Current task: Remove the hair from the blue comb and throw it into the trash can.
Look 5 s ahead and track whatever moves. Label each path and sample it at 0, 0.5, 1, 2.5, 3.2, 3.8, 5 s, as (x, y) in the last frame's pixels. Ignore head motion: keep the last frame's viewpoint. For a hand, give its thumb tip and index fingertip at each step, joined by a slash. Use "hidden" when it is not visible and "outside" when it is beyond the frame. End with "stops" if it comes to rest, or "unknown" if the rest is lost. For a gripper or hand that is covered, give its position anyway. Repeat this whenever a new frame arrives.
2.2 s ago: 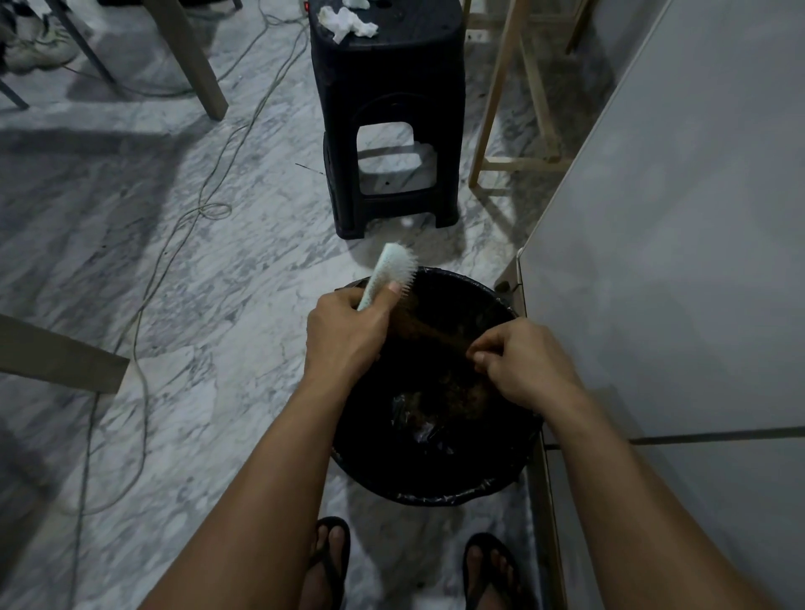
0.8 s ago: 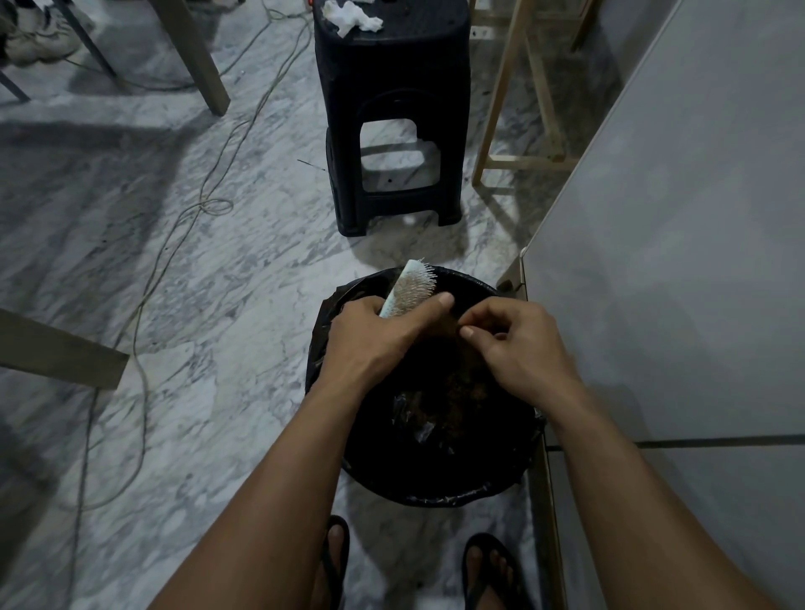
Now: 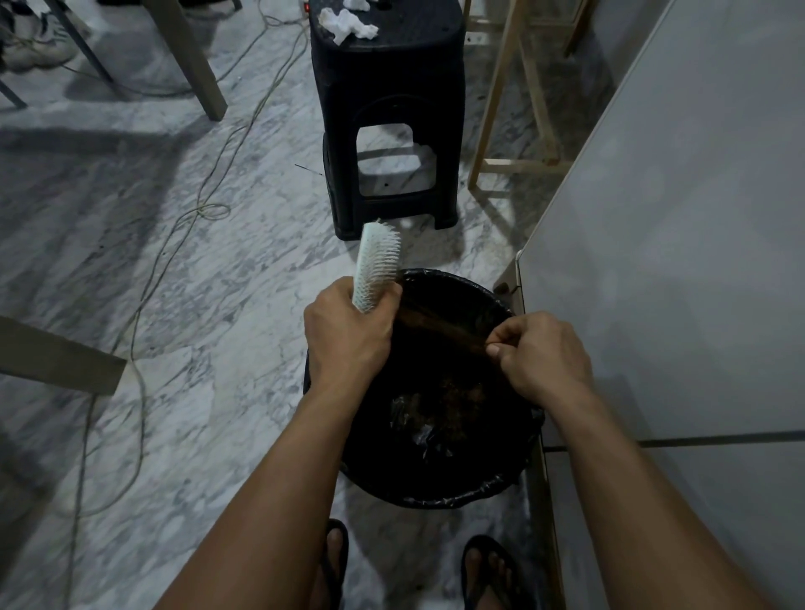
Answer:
pale blue comb: (371, 282) (404, 290) (400, 283) (408, 294) (434, 307) (408, 300) (430, 349)
clump of brown hair: (447, 331) (425, 327) (443, 333) (447, 370) (422, 358) (449, 403) (449, 403)
left hand: (391, 275)/(377, 306) (431, 294)/(417, 305) (425, 290)/(408, 310) (404, 303)/(411, 301) (431, 319)/(437, 311) (399, 329)/(406, 314) (420, 362)/(416, 352)
right hand: (490, 344)/(488, 346) (420, 361)/(426, 314) (454, 341)/(454, 348) (456, 341)/(445, 340) (446, 348)/(428, 325) (483, 359)/(467, 352) (463, 330)/(458, 294)

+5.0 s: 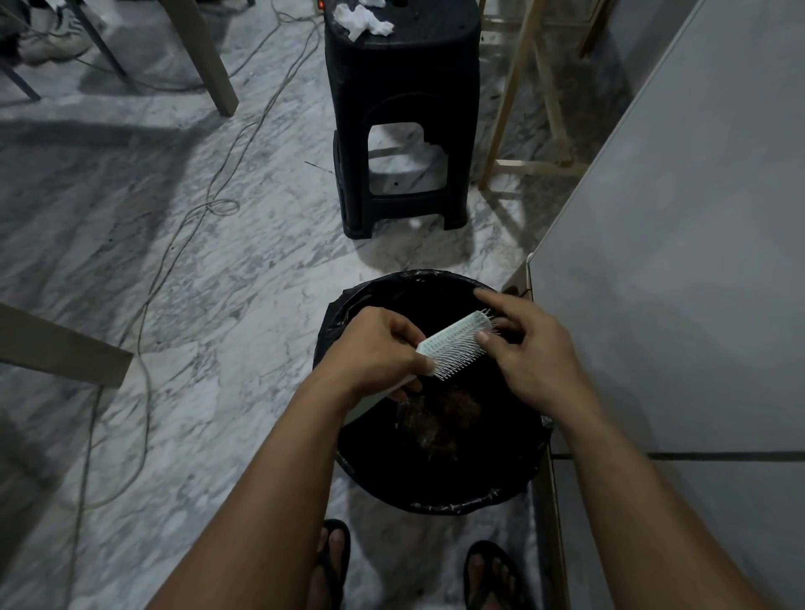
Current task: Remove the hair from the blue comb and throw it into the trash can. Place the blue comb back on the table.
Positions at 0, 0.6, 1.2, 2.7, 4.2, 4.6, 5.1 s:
pale blue comb: (441, 352) (408, 315) (415, 294) (441, 346) hidden hidden hidden
left hand: (430, 366)/(427, 355) (400, 331)/(397, 320) (407, 311)/(406, 300) (427, 358)/(423, 351) unknown
right hand: (476, 333)/(471, 297) (510, 360)/(502, 356) (510, 373)/(497, 315) (470, 333)/(475, 291) unknown

